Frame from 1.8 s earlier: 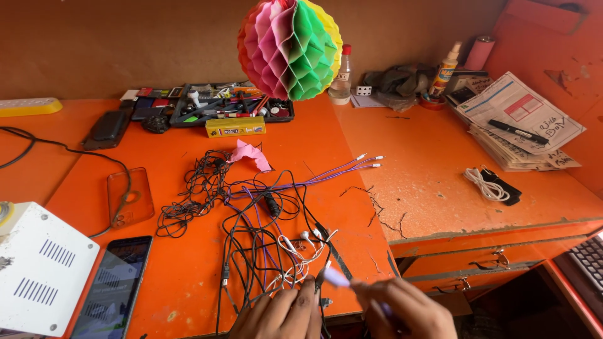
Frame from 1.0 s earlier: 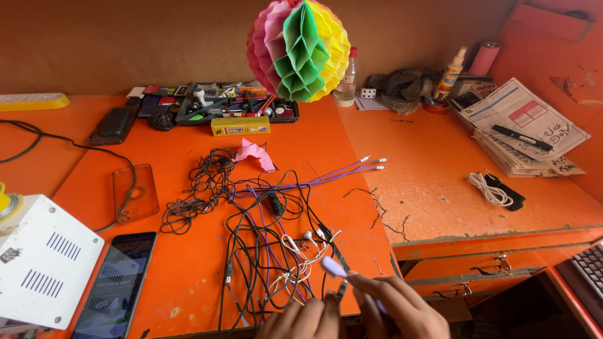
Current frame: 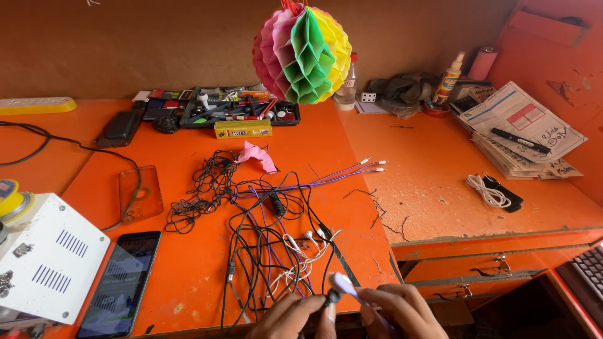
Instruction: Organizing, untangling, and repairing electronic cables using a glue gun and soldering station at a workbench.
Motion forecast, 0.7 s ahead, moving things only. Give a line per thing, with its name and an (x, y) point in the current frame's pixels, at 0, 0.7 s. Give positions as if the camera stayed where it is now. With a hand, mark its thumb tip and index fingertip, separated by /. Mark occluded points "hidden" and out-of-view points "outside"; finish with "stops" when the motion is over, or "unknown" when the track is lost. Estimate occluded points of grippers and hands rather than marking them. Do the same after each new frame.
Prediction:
purple toothbrush: (360, 299) (380, 298)
black cable with USB plug: (331, 298) (362, 312)
left hand: (330, 309)/(325, 297) (351, 324)/(341, 304)
right hand: (366, 306)/(366, 294) (366, 320)/(368, 298)

